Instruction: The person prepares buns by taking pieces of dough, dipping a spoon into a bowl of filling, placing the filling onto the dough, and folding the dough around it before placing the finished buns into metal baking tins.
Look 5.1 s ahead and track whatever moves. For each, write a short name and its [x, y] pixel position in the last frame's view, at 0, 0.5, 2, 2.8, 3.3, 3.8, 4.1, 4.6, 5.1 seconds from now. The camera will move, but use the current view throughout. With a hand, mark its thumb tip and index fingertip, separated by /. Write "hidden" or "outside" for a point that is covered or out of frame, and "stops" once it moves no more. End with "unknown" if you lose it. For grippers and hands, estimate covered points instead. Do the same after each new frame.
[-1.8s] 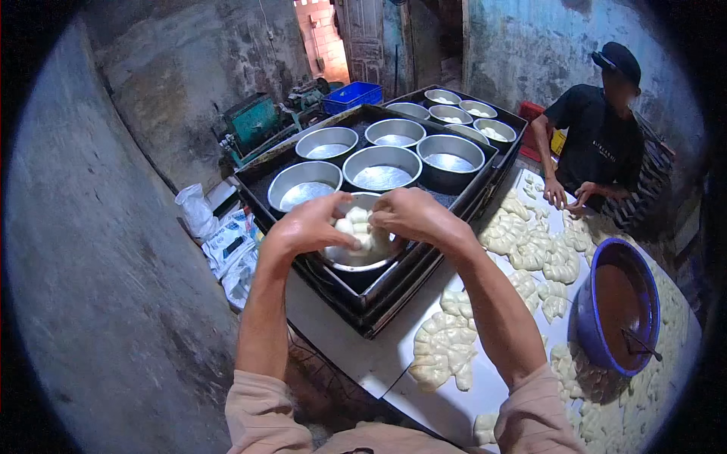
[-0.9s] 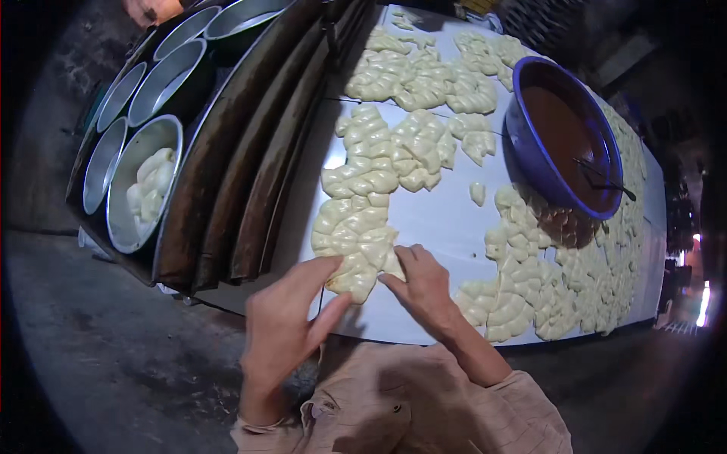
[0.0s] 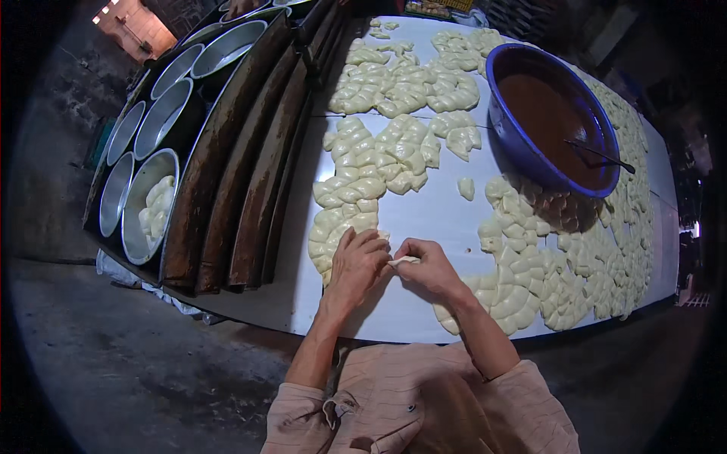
dough piece: [403, 261] [429, 251] [549, 153] [449, 222] [431, 236] [443, 241] [436, 250] [437, 257] [438, 263]
left hand: [387, 266]/[389, 257] [430, 270]/[416, 224] [496, 241]/[490, 226] [438, 221]/[436, 211] [427, 215]/[427, 213] [445, 238]/[443, 229] [429, 241]/[431, 241] [350, 260]/[343, 252] [363, 239]/[371, 228]
right hand: [399, 268]/[397, 263] [436, 250]/[430, 234] [547, 150]/[546, 153] [444, 239]/[451, 209] [443, 233]/[435, 223] [444, 231]/[446, 230] [442, 239]/[437, 238] [406, 246]/[412, 240] [369, 242]/[381, 233]

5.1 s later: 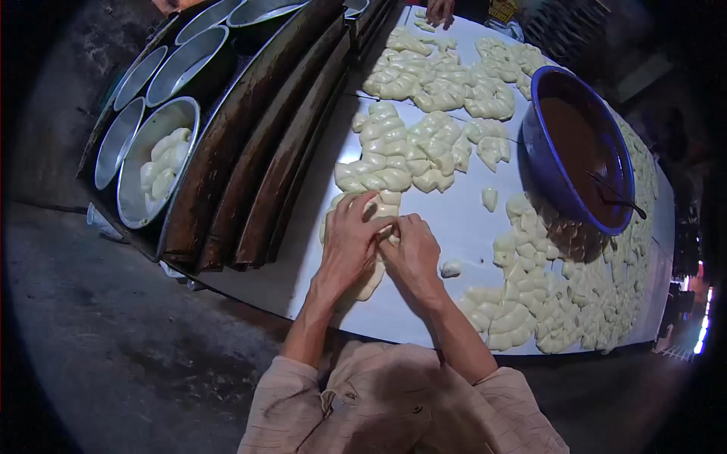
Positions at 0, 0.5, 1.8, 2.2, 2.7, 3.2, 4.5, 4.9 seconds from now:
dough piece: [389, 232] [389, 236] [420, 251] [427, 245] [425, 246] [462, 242] [591, 184] [536, 217]
left hand: [380, 232]/[391, 221] [378, 225]/[380, 213] [402, 258]/[412, 239] [397, 253]/[407, 229] [404, 256]/[407, 244] [453, 255]/[441, 230] [499, 245]/[497, 229] [503, 211]/[512, 212]
right hand: [384, 235]/[397, 228] [374, 242]/[392, 239] [413, 256]/[412, 246] [419, 248]/[424, 234] [411, 252]/[411, 243] [461, 242]/[452, 226] [573, 174]/[568, 176] [535, 202]/[530, 193]

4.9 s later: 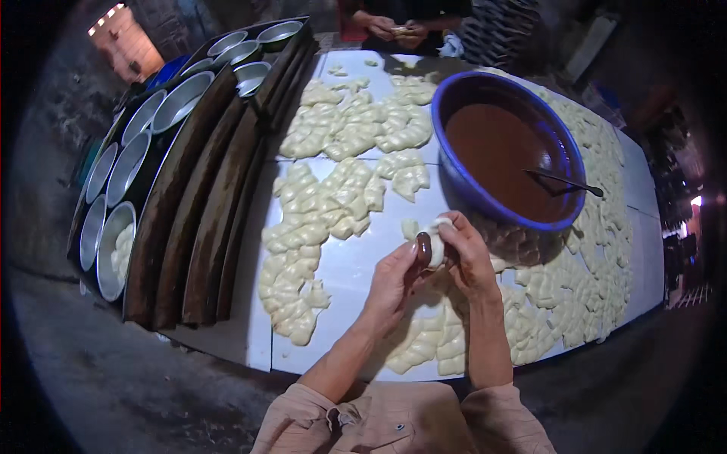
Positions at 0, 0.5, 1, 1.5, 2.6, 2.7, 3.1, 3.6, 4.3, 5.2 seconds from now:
dough piece: [429, 246] [368, 262] [372, 274] [367, 289] [349, 289] stops
dough piece: hidden hidden hidden [310, 298] [310, 298] [310, 298] [317, 296] [334, 301] [375, 285] [494, 201]
left hand: [411, 244]/[428, 240] [367, 255]/[367, 245] [367, 267]/[373, 256] [364, 274]/[378, 273] [282, 306]/[275, 296] [290, 305]/[283, 294] [321, 306]/[314, 297] [312, 310]/[308, 295] [363, 287]/[353, 262] [420, 272]/[417, 251]
right hand: [441, 227]/[437, 219] [370, 266]/[368, 260] [377, 267]/[382, 257] [379, 294]/[376, 279] [349, 300]/[349, 273] [334, 309]/[324, 287] [329, 295]/[323, 283] [332, 302]/[330, 298] [375, 278]/[381, 266] [493, 191]/[493, 190]

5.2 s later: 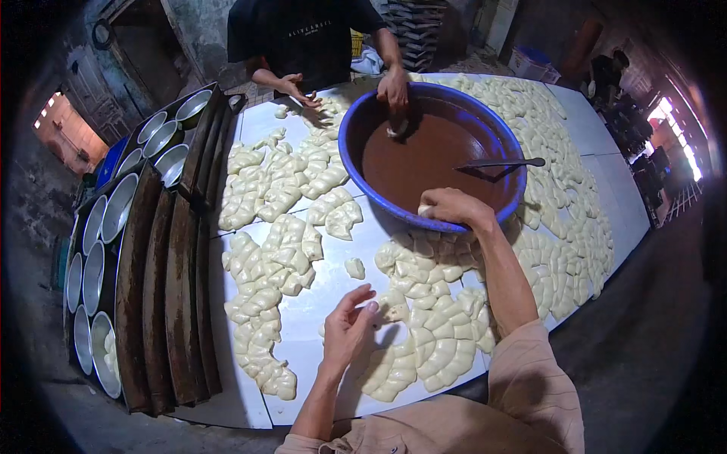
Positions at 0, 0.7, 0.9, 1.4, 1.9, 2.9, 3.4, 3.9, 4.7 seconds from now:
dough piece: [427, 210] [344, 294] [318, 305] [320, 318] [317, 325] [311, 344] stops
dough piece: hidden hidden hidden hidden hidden [286, 385] [297, 382] [297, 384] [311, 383]
left hand: [370, 305]/[363, 285] [326, 298]/[332, 293] [322, 309]/[321, 301] [316, 314]/[315, 303] [317, 323]/[317, 311] [241, 373]/[238, 368] [275, 386]/[271, 377] [288, 379]/[286, 371] [309, 393]/[295, 368]
right hand: [422, 202]/[424, 199] [351, 303]/[346, 273] [334, 317]/[324, 297] [329, 329]/[322, 312] [316, 312]/[317, 304] [293, 379]/[305, 364] [301, 381]/[305, 371] [294, 386]/[299, 376] [307, 380]/[310, 372]

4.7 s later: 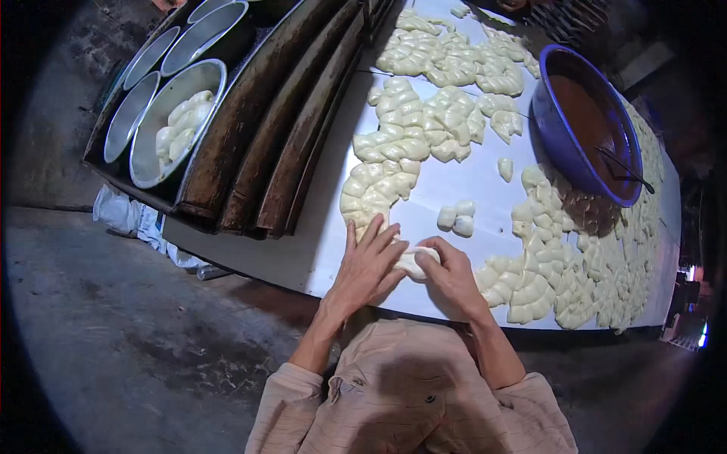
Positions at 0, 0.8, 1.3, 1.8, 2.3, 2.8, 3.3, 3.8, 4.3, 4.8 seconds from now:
dough piece: [417, 261] [427, 267] [469, 236] [551, 227] [579, 160] [589, 169] [490, 191] [482, 200] [485, 205] [466, 198]
left hand: [402, 272]/[404, 238] [405, 271]/[410, 258] [466, 250]/[455, 226] [562, 251]/[548, 176] [502, 213]/[493, 184] [540, 207]/[537, 200] [474, 189]/[474, 184] [481, 185]/[476, 179] [478, 206]/[479, 192] [460, 181]/[461, 184]
right hand: [420, 254]/[418, 249] [421, 275]/[420, 269] [476, 236]/[467, 223] [545, 224]/[542, 209] [576, 158]/[574, 159] [596, 152]/[589, 153] [491, 213]/[501, 178] [488, 197]/[483, 189] [487, 206]/[489, 196] [475, 199]/[477, 177]

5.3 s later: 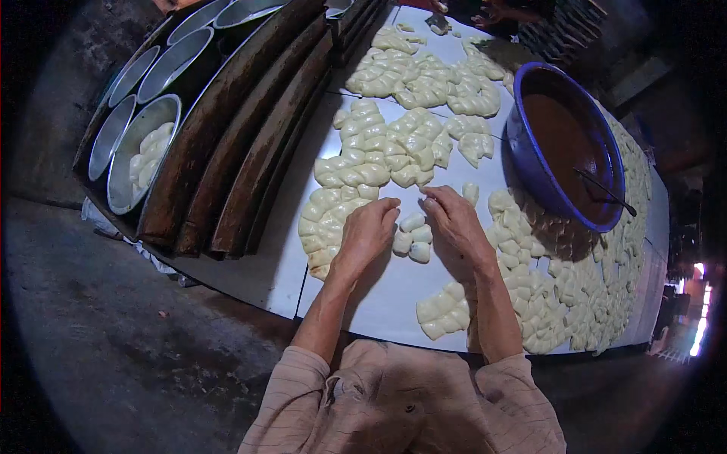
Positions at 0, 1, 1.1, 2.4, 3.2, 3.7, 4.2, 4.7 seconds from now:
dough piece: hidden [367, 268] [367, 268] [474, 250] [541, 184] [522, 210] [455, 208] [453, 221]
left hand: [397, 209]/[396, 203] [354, 273]/[352, 263] [353, 273]/[351, 263] [460, 253]/[443, 207] [498, 241]/[495, 226] [506, 203]/[515, 212] [455, 213]/[447, 201] [449, 220]/[450, 209]
right hand: [426, 208]/[421, 197] [365, 269]/[372, 261] [356, 273]/[368, 260] [470, 253]/[474, 244] [545, 183]/[544, 182] [539, 189]/[534, 189] [461, 222]/[464, 207] [453, 232]/[458, 216]

